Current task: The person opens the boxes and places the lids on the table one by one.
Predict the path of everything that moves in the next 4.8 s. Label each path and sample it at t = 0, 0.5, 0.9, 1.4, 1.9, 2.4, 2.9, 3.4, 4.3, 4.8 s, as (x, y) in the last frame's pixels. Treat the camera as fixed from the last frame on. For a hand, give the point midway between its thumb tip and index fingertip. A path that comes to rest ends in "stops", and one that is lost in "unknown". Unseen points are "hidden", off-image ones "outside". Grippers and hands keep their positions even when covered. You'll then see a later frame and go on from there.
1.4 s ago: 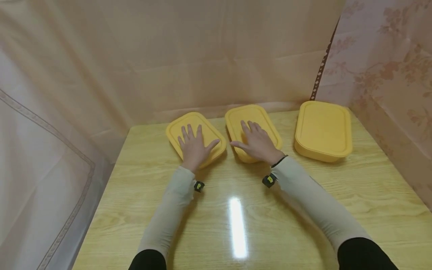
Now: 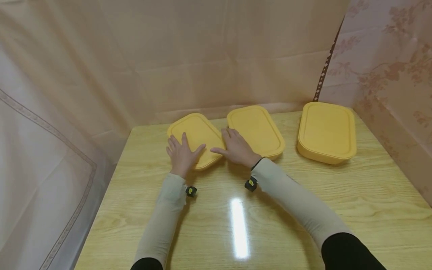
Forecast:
left hand: (195, 138) (191, 141) (189, 142) (187, 144) (186, 144) (186, 143) (182, 142) (176, 144) (174, 142) (174, 141)
right hand: (217, 139) (213, 142) (211, 143) (214, 141) (214, 140) (213, 142) (216, 140) (219, 139) (216, 148) (214, 150)

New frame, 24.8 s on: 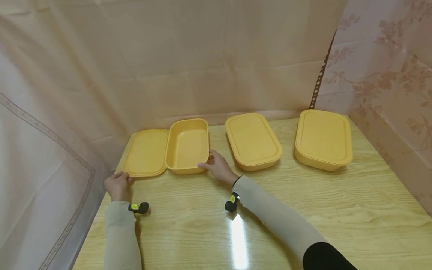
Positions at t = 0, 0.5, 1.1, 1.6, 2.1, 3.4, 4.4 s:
left hand: (127, 173) (129, 175) (131, 176) (130, 177) (129, 174) (143, 154) (163, 146)
right hand: (202, 159) (200, 158) (198, 159) (198, 158) (202, 156) (206, 147) (212, 140)

